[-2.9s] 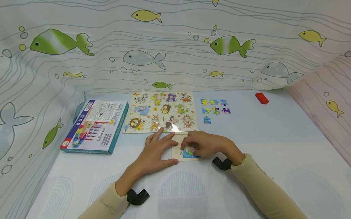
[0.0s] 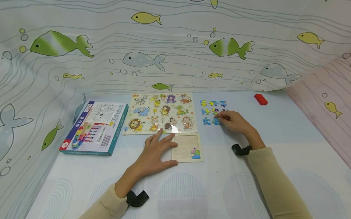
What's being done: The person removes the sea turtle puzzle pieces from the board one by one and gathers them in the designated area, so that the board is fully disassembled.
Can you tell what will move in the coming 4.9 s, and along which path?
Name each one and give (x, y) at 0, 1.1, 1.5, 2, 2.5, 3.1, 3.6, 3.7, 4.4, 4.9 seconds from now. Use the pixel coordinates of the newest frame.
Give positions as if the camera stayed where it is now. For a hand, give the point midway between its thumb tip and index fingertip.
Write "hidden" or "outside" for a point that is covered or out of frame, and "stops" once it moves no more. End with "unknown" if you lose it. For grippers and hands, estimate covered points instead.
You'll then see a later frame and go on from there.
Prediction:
pink and blue corner jigsaw piece: (196, 154) (196, 154) (196, 154) (196, 154) (196, 154) (196, 154) (195, 155) (196, 154) (225, 123) (228, 121)
right hand: (215, 119) (213, 122) (213, 122) (200, 137) (194, 152) (193, 153) (192, 153) (192, 152) (221, 122) (225, 118)

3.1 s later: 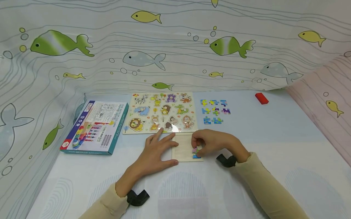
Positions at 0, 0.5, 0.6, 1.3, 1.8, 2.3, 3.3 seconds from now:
pink and blue corner jigsaw piece: (196, 153) (195, 154) (196, 153) (225, 122) (228, 120) stops
right hand: (194, 152) (193, 152) (193, 152) (221, 121) (225, 117) (225, 121) (224, 118)

